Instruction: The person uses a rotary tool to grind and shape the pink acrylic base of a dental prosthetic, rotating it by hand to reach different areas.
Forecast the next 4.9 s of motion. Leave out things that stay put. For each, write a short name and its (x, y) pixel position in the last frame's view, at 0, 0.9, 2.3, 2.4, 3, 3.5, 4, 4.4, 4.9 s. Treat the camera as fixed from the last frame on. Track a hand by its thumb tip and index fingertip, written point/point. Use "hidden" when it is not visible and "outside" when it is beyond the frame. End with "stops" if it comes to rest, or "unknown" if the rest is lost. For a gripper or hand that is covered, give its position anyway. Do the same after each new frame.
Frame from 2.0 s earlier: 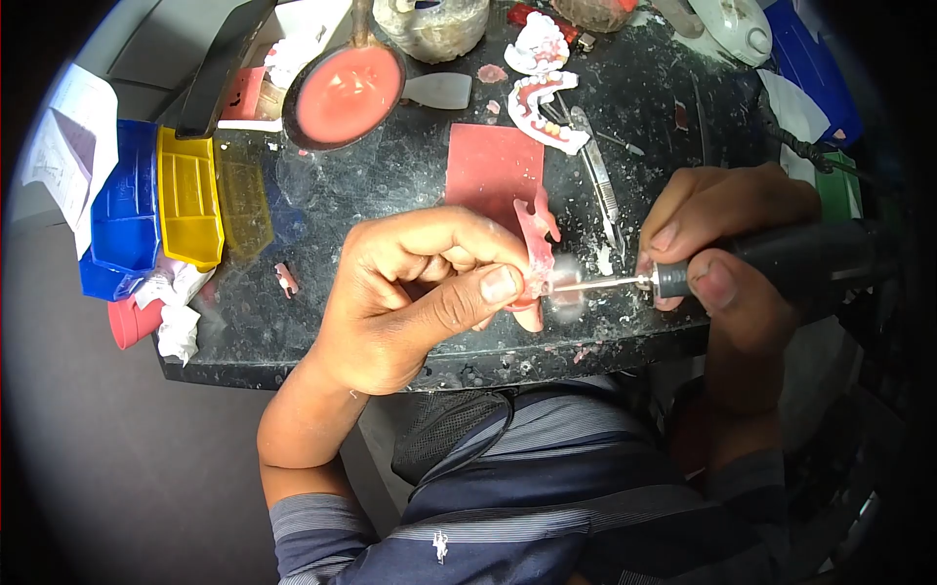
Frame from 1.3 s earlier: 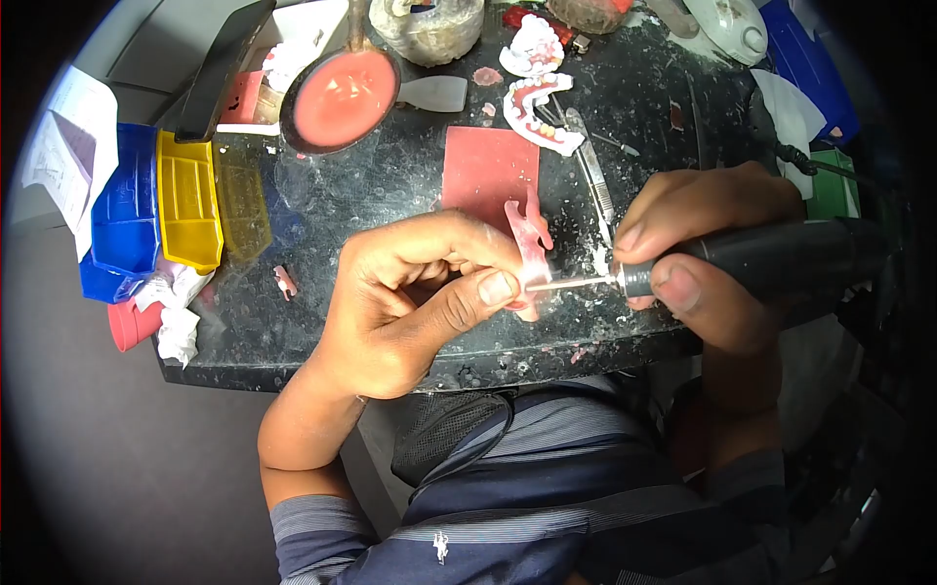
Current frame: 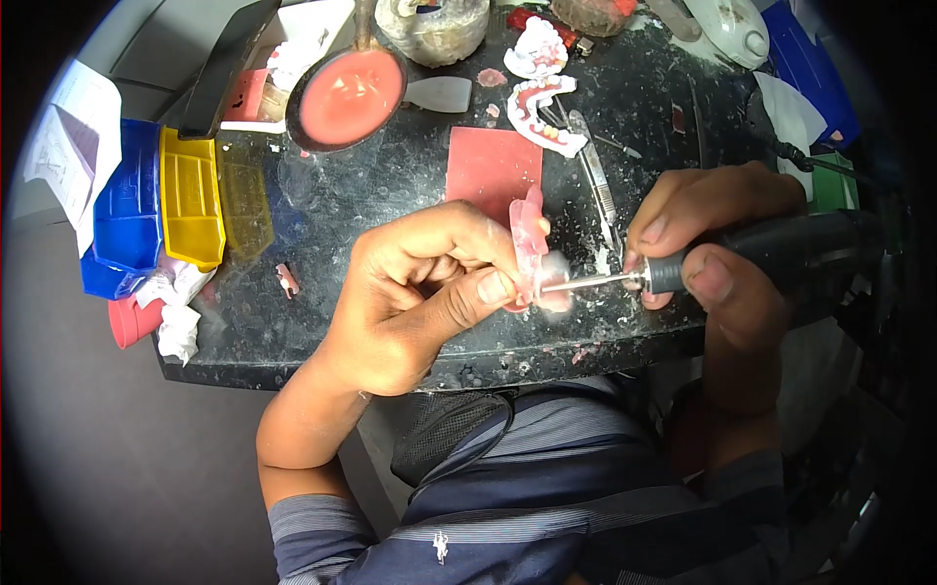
dark gray rotary handpiece: (773, 252) (767, 267) (792, 290) (792, 291) (796, 304) (803, 313) (841, 285) (847, 235) (803, 229)
U-shaped pink denture: (527, 241) (536, 243) (301, 220) (308, 230) (298, 235) stops
small pink partial denture: (287, 279) (287, 279) hidden hidden (282, 284) (277, 281) (494, 230) (570, 198) (565, 247)
left hand: (513, 289)/(510, 267) (513, 275)/(523, 272) (280, 238)/(275, 228) (291, 240)/(284, 227) (290, 301)/(263, 273) (288, 283)/(274, 270) (443, 216)/(497, 173) (557, 203)/(593, 159) (542, 235)/(575, 227)
right hand: (697, 276)/(662, 237) (684, 295)/(663, 240) (726, 308)/(708, 272) (725, 305)/(707, 268) (728, 321)/(711, 283) (732, 335)/(712, 293) (783, 264)/(749, 229) (812, 195)/(763, 151) (764, 236)/(716, 206)

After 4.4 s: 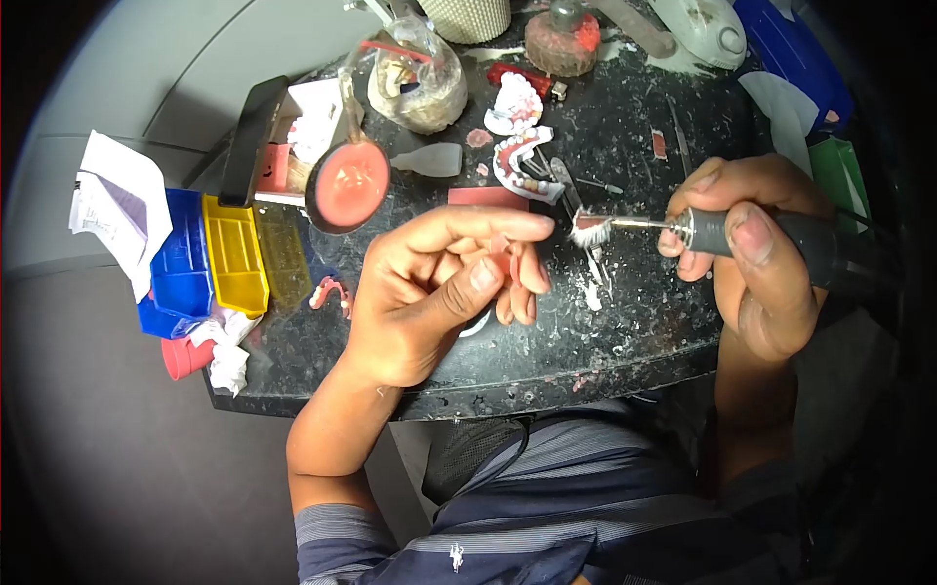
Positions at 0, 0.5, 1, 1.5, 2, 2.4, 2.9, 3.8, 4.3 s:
dark gray rotary handpiece: (791, 243) (731, 250) (710, 255) (707, 266) (713, 274) (758, 241) (761, 246) (764, 247) (711, 314)
small pink partial denture: (501, 265) (506, 300) (516, 329) (519, 329) (519, 327) (521, 321) (502, 296) (483, 290) (528, 320)
left hand: (496, 267)/(534, 221) (494, 291)/(527, 279) (521, 318)/(526, 312) (516, 313)/(528, 310) (513, 311)/(528, 309) (517, 318)/(533, 290) (517, 315)/(522, 289) (481, 291)/(498, 265) (531, 331)/(533, 306)
right hand: (740, 213)/(689, 178) (686, 266)/(646, 244) (641, 284)/(621, 261) (640, 305)/(618, 279) (641, 310)/(620, 284) (709, 234)/(677, 235) (711, 244)/(682, 237) (713, 247)/(682, 234) (625, 343)/(618, 299)

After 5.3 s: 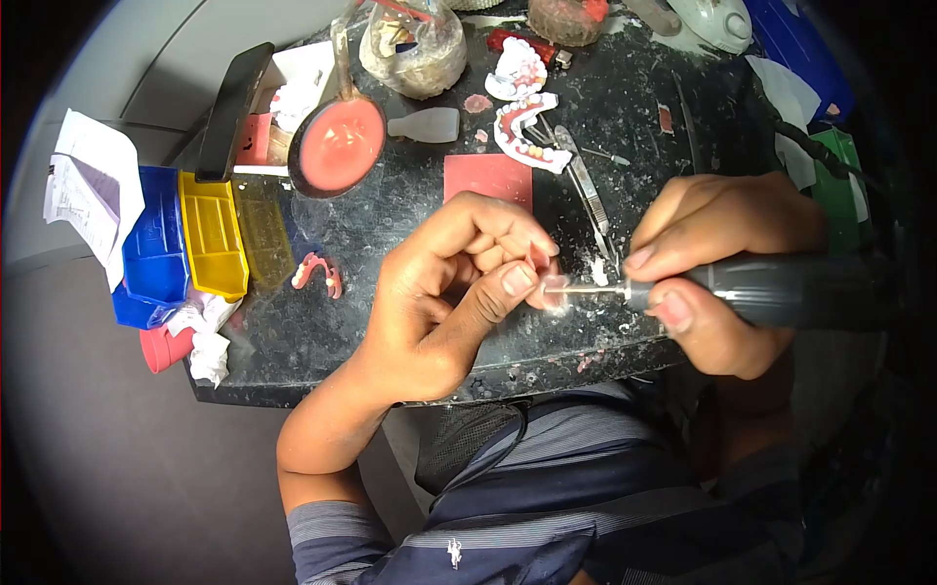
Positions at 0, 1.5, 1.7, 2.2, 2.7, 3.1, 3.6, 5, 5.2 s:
dark gray rotary handpiece: (754, 290) (730, 346) (725, 342) (731, 337) (735, 336) (739, 328) stops
small pink partial denture: (539, 268) (496, 273) (500, 270) (501, 253) stops
left hand: (535, 272)/(536, 247) (504, 281)/(494, 244) (509, 280)/(500, 243) (502, 257)/(490, 230) (501, 252)/(494, 227) stops
right hand: (656, 313)/(653, 273) (619, 333)/(625, 261) (620, 330)/(625, 258) (628, 311)/(631, 252) (632, 307)/(633, 252) (637, 300)/(632, 250) (631, 292)/(626, 249) (635, 293)/(631, 255) (637, 300)/(630, 255)

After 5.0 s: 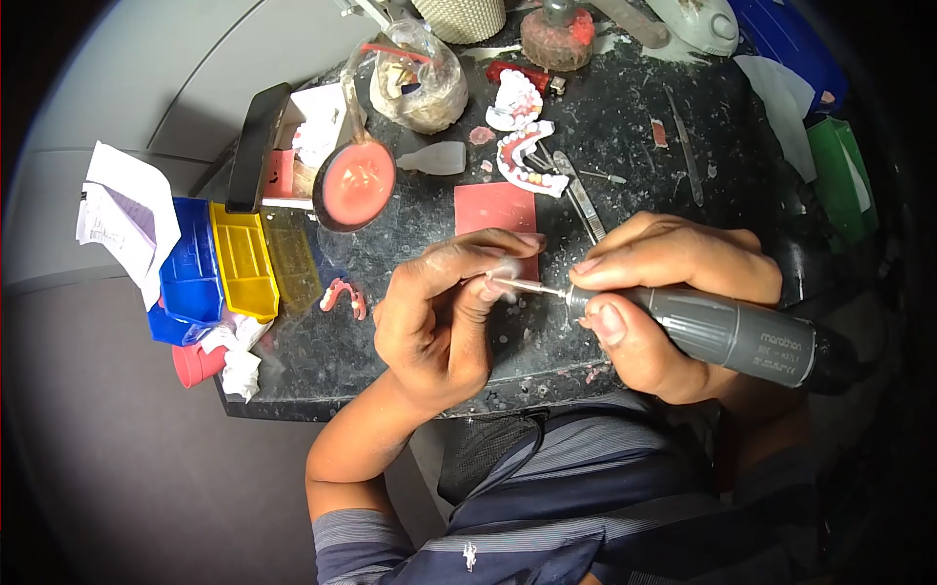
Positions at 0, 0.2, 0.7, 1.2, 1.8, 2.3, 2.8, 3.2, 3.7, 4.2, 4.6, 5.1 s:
dark gray rotary handpiece: (703, 326) (703, 326) (749, 281) (757, 249) (752, 238) (676, 232) (683, 291) (756, 260) (696, 308) (690, 317) (704, 319) (692, 340)
small pink partial denture: (498, 278) (496, 278) (486, 265) (467, 273) (504, 264) (551, 315) (534, 296) (493, 281) (508, 300) (506, 297) (508, 276) (502, 262)
left hand: (499, 277)/(492, 252) (499, 273)/(490, 252) (492, 272)/(486, 243) (456, 271)/(471, 216) (472, 259)/(481, 220) (533, 307)/(515, 279) (538, 316)/(533, 258) (492, 299)/(489, 262) (524, 307)/(521, 272) (528, 300)/(524, 269) (512, 278)/(506, 255) (498, 266)/(478, 244)
right hand: (606, 304)/(598, 271) (608, 310)/(597, 270) (670, 262)/(639, 232) (688, 222)/(650, 194) (677, 203)/(639, 170) (572, 305)/(568, 295) (565, 312)/(561, 292) (687, 256)/(661, 222) (612, 327)/(591, 269) (604, 319)/(586, 268) (594, 304)/(590, 264) (596, 316)/(586, 265)

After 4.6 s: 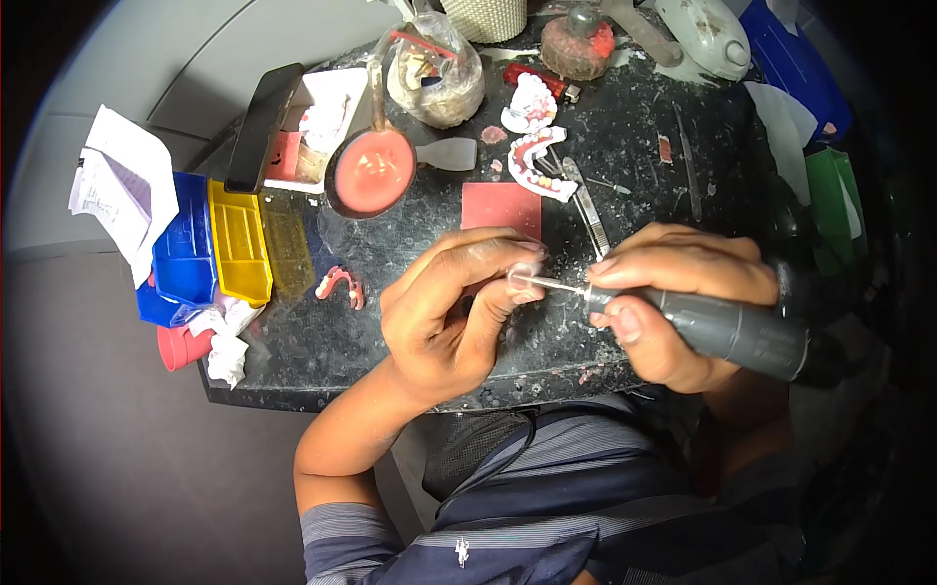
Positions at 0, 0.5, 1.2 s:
dark gray rotary handpiece: (710, 326) (698, 345) (696, 343)
left hand: (526, 277)/(523, 254) (511, 265)/(496, 241) (514, 262)/(501, 243)

